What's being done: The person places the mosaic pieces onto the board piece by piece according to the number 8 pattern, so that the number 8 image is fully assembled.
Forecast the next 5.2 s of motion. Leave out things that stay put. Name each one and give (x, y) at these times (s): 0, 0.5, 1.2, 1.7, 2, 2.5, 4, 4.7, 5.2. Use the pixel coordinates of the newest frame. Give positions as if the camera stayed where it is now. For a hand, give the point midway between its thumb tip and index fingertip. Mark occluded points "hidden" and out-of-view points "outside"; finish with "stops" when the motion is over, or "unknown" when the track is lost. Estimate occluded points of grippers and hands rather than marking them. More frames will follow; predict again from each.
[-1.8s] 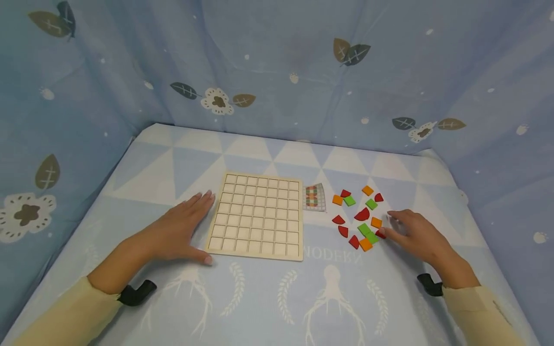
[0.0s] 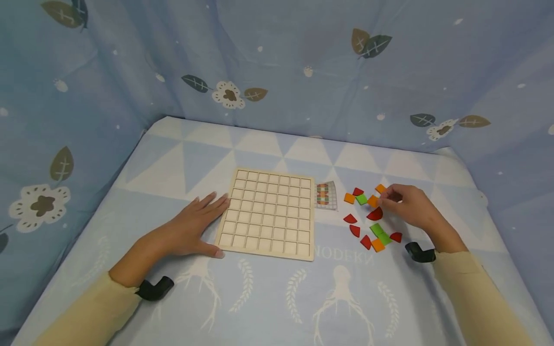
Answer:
orange square tile: (373, 202) (322, 175) (277, 174) (274, 178) stops
red quarter-circle tile: (378, 211) hidden hidden hidden hidden hidden (377, 212) (376, 209) (362, 194)
right hand: (378, 202) (327, 173) (280, 172) (277, 175) (275, 177) (311, 177) (377, 214) (378, 214) (364, 196)

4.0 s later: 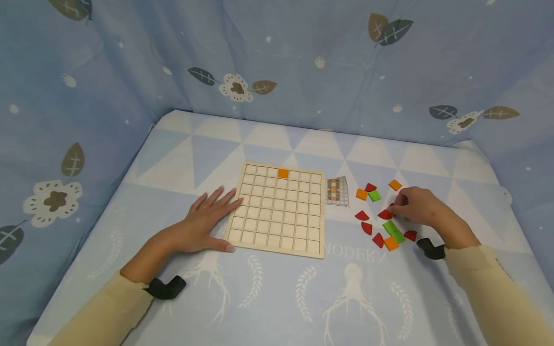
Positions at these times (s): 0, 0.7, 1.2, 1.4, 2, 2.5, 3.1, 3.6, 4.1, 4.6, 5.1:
red quarter-circle tile: (391, 210) (390, 207) (375, 191) (362, 183) (308, 168) (294, 172) stops
right hand: (391, 212) (392, 212) (378, 194) (364, 185) (307, 166) (293, 169) (291, 172) (296, 170) (337, 174) (372, 194) (389, 230)

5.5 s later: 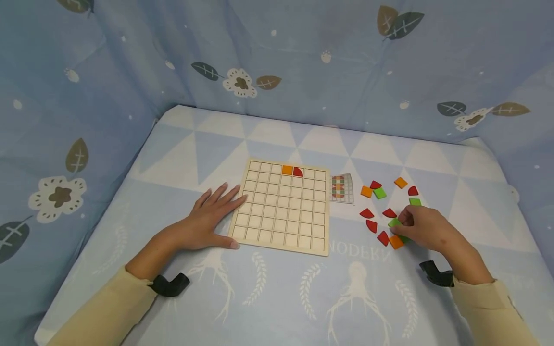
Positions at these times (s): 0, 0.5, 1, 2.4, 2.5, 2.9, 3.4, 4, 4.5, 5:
green square tile: (394, 224) (393, 223) (385, 208) (297, 181) stops
right hand: (395, 230) (394, 229) (382, 209) (297, 177) (297, 177) (295, 180) (296, 181) (298, 188) (340, 203) (370, 217)

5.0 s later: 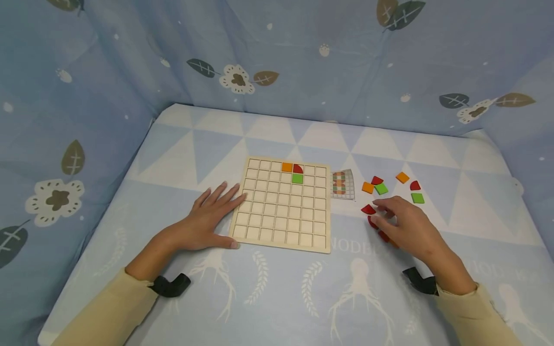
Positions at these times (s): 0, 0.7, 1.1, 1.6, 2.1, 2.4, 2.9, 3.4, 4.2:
red quarter-circle tile: (371, 221) (369, 219) (369, 220) (373, 219) (363, 214) (347, 205) (308, 191) (297, 189) (295, 189)
right hand: (371, 214) (370, 224) (368, 223) (369, 221) (363, 221) (348, 208) (311, 192) (300, 185) (297, 187)

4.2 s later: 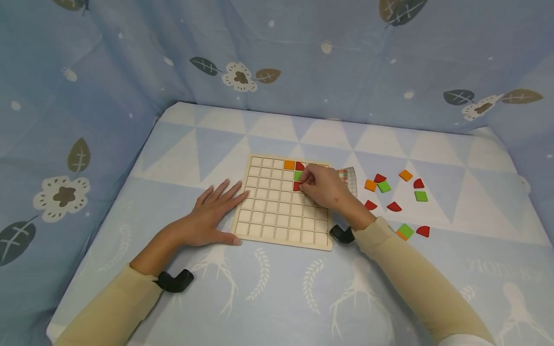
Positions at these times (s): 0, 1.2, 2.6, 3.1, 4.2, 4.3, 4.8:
orange square tile: (401, 235) (401, 235) (400, 238) (404, 239) (325, 193) (314, 189) (287, 183)
right hand: (299, 184) (324, 210) (399, 241) (400, 246) (324, 195) (318, 192) (289, 181)

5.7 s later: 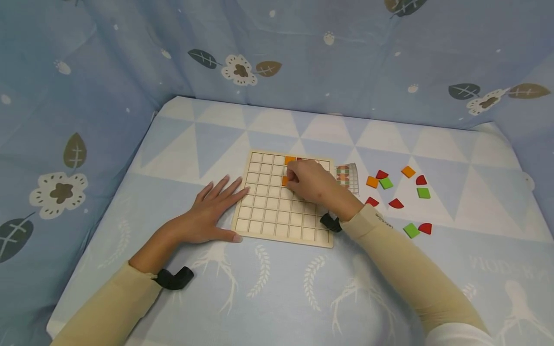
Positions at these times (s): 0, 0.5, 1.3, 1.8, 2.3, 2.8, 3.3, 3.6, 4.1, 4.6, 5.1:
red quarter-circle tile: (387, 234) (387, 234) (387, 234) (387, 234) (384, 234) (386, 237) (382, 238) (382, 236) (380, 229) (318, 193) (276, 174)
right hand: (286, 184) (288, 185) (358, 205) (385, 223) (380, 240) (389, 234) (380, 243) (381, 243) (379, 233) (317, 196) (277, 178)

